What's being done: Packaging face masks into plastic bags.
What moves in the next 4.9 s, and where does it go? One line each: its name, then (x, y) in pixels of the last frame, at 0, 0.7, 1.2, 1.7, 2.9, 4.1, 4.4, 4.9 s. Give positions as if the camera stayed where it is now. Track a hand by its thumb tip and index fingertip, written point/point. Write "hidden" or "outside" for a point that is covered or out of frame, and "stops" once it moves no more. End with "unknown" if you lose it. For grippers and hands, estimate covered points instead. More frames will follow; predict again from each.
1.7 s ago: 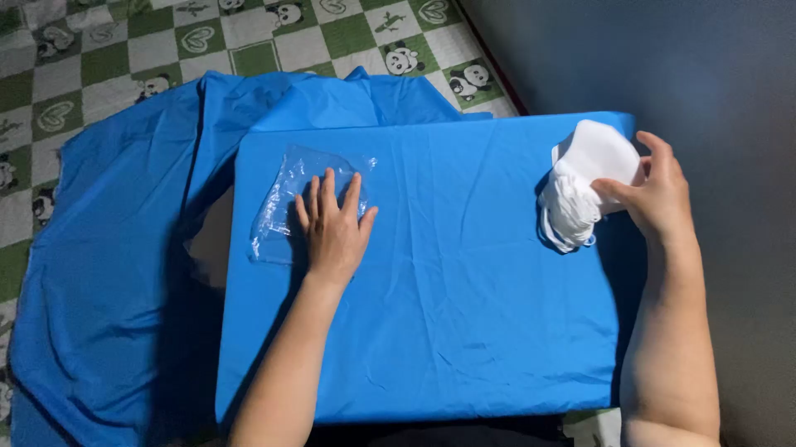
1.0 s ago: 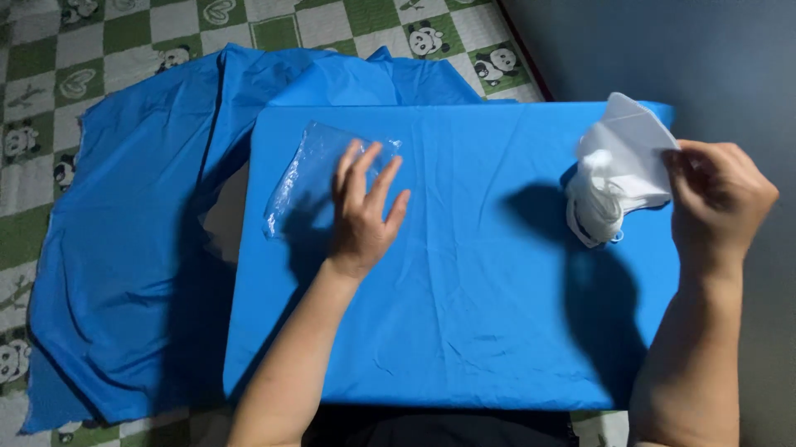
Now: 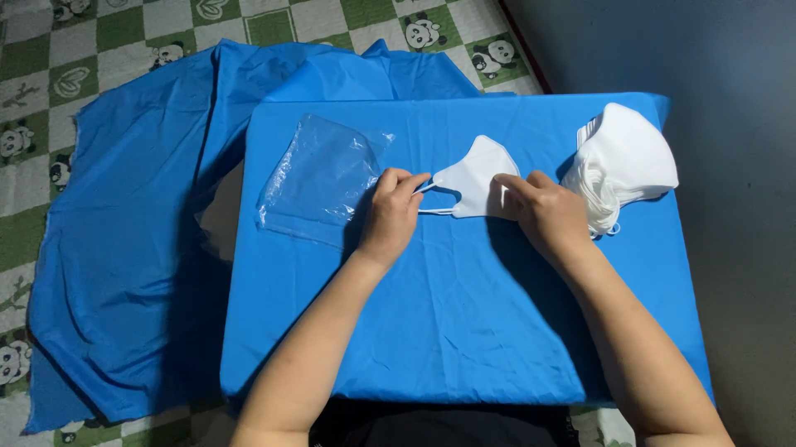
white folded face mask: (629, 151) (629, 151) (624, 145) (635, 134) (481, 181) (484, 184) hidden hidden
white folded face mask: hidden hidden hidden hidden (629, 153) (586, 155) (496, 168) (483, 181)
left hand: (421, 194)/(430, 176) (426, 189)/(424, 172) (427, 188)/(424, 171) (426, 189)/(424, 170) (428, 200)/(429, 178) (452, 210)/(436, 156) (431, 191)/(421, 152) (429, 202)/(431, 176)
right hand: (513, 192)/(503, 183) (635, 170)/(686, 134) (629, 174)/(670, 137) (684, 141)/(687, 138) (522, 194)/(512, 179) (628, 171)/(637, 160) (536, 180)/(550, 140) (518, 193)/(515, 167)

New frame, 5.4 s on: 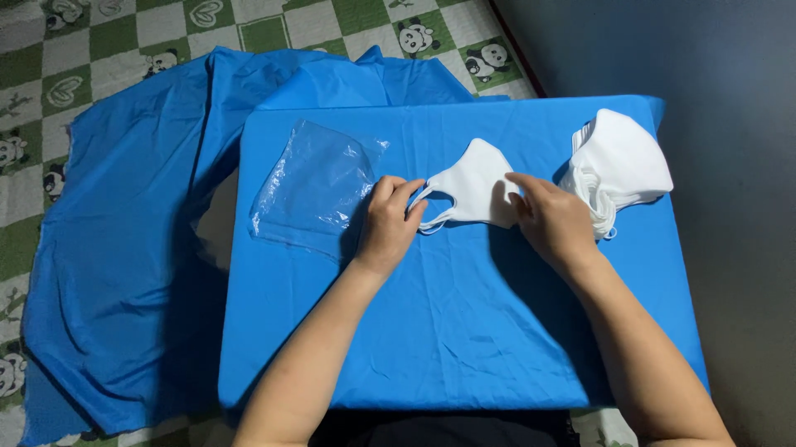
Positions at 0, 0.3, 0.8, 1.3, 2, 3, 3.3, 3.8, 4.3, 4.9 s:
white folded face mask: (624, 155) (624, 155) (611, 153) (583, 136) (477, 179) (475, 185) (475, 185) (475, 185) (475, 185) hidden
white folded face mask: hidden hidden hidden hidden (613, 156) (613, 156) (609, 151) (610, 146) (608, 137) (480, 170)
left hand: (425, 203)/(423, 182) (426, 202)/(420, 177) (425, 201)/(420, 179) (427, 196)/(415, 169) (418, 198)/(420, 171) (423, 198)/(417, 175) (422, 199)/(417, 175) (421, 199)/(416, 176) (425, 197)/(415, 171) (413, 191)/(410, 162)
right hand: (515, 197)/(510, 176) (615, 162)/(629, 128) (625, 174)/(651, 157) (623, 153)/(625, 147) (511, 192)/(514, 158) (621, 168)/(655, 131) (615, 173)/(650, 146) (622, 169)/(654, 131) (649, 147)/(649, 143) (515, 183)/(520, 144)

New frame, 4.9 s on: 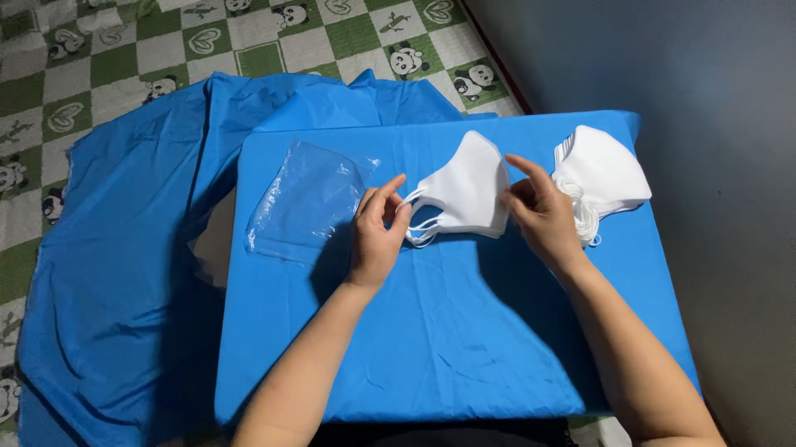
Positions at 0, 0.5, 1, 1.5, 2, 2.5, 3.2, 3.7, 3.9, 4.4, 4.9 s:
white folded face mask: (603, 168) (603, 168) (603, 168) (595, 163) (595, 156) (467, 178) (463, 195) stops
left hand: (406, 205)/(403, 177) (417, 223)/(418, 197) (423, 216)/(414, 193) (418, 213)/(412, 191) (415, 214)/(408, 190) (427, 213)/(408, 169) (416, 223)/(419, 197) (418, 214)/(408, 185) stops
right hand: (504, 195)/(509, 158) (501, 205)/(491, 180) (543, 187)/(538, 162) (604, 186)/(630, 166) (636, 161)/(637, 161) (504, 194)/(511, 161) (498, 210)/(488, 190) (588, 178)/(591, 144) (599, 187)/(646, 146) (597, 189)/(642, 154) (599, 189)/(633, 152)

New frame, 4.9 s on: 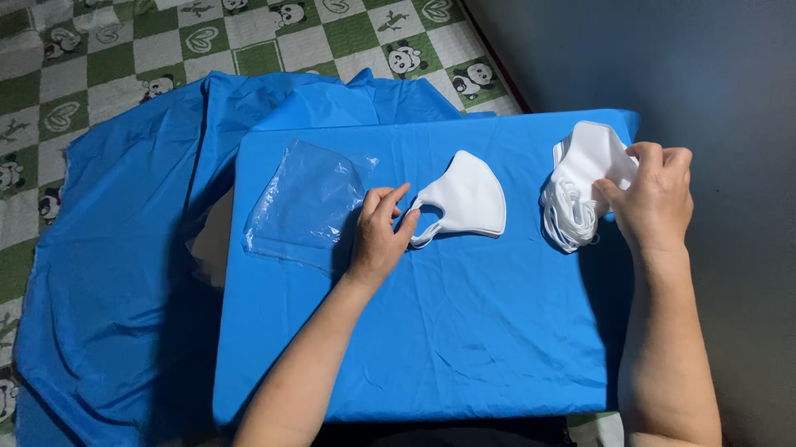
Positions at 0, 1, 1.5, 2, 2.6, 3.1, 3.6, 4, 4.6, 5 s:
white folded face mask: (595, 160) (469, 192) (466, 195) (467, 197) (467, 197) hidden hidden hidden hidden hidden
white folded face mask: hidden (600, 169) (600, 169) (600, 169) (598, 165) (481, 174) (468, 191) stops
left hand: (415, 212)/(408, 184) (417, 214)/(416, 185) (412, 218)/(419, 194) (416, 209)/(408, 183) (415, 209)/(407, 185) (449, 235)/(422, 173) (417, 214)/(415, 186) (417, 221)/(417, 195) (417, 209)/(409, 187) (416, 209)/(408, 185)
right hand: (600, 188)/(634, 151) (502, 204)/(501, 169) (500, 208)/(490, 192) (610, 172)/(639, 142) (634, 171)/(637, 170) (516, 196)/(522, 170) (500, 204)/(500, 169) (500, 206)/(490, 188) (600, 186)/(648, 148) (597, 187)/(637, 156)

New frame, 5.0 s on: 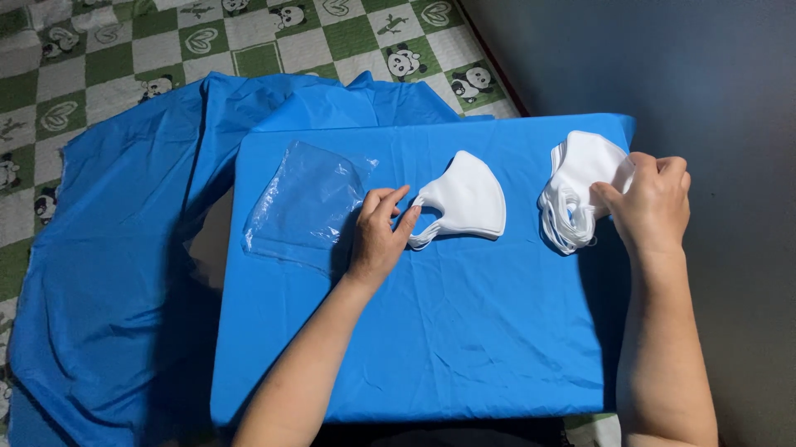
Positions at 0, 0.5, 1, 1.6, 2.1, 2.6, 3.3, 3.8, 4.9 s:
white folded face mask: (591, 166) (553, 159) (465, 189) (463, 196) (464, 198) (464, 198) (464, 198) hidden hidden
white folded face mask: hidden hidden (594, 174) (594, 174) (594, 174) (591, 171) (602, 160) (470, 184) (464, 199)
right hand: (596, 189)/(635, 158) (591, 179)/(592, 172) (501, 199)/(506, 162) (499, 209)/(488, 190) (605, 179)/(626, 147) (591, 197)/(638, 152) (636, 164)/(642, 163) (507, 200)/(507, 174) (506, 207)/(499, 184)

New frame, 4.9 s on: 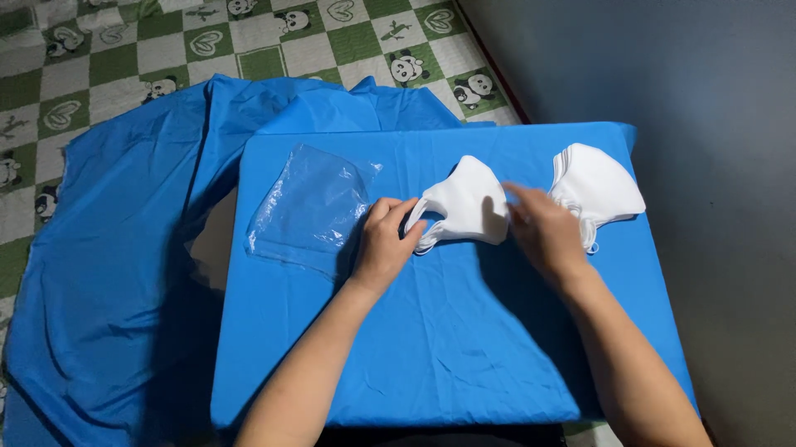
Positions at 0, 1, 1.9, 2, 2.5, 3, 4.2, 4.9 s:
white folded face mask: (597, 183) (596, 159) (469, 193) (469, 195) (464, 199) (468, 199) hidden hidden
white folded face mask: hidden hidden (595, 182) (595, 182) (595, 182) (595, 182) (474, 180) (463, 197)
left hand: (424, 223)/(417, 200) (421, 214)/(407, 188) (415, 214)/(412, 186) (417, 215)/(414, 186) (412, 223)/(419, 196) (420, 213)/(412, 190) (416, 209)/(409, 177) (414, 223)/(419, 197)
right hand: (510, 209)/(503, 187) (634, 169)/(635, 167) (503, 200)/(505, 170) (501, 201)/(502, 173) (499, 204)/(488, 195) (602, 187)/(633, 152) (507, 195)/(518, 158) (498, 207)/(487, 193)

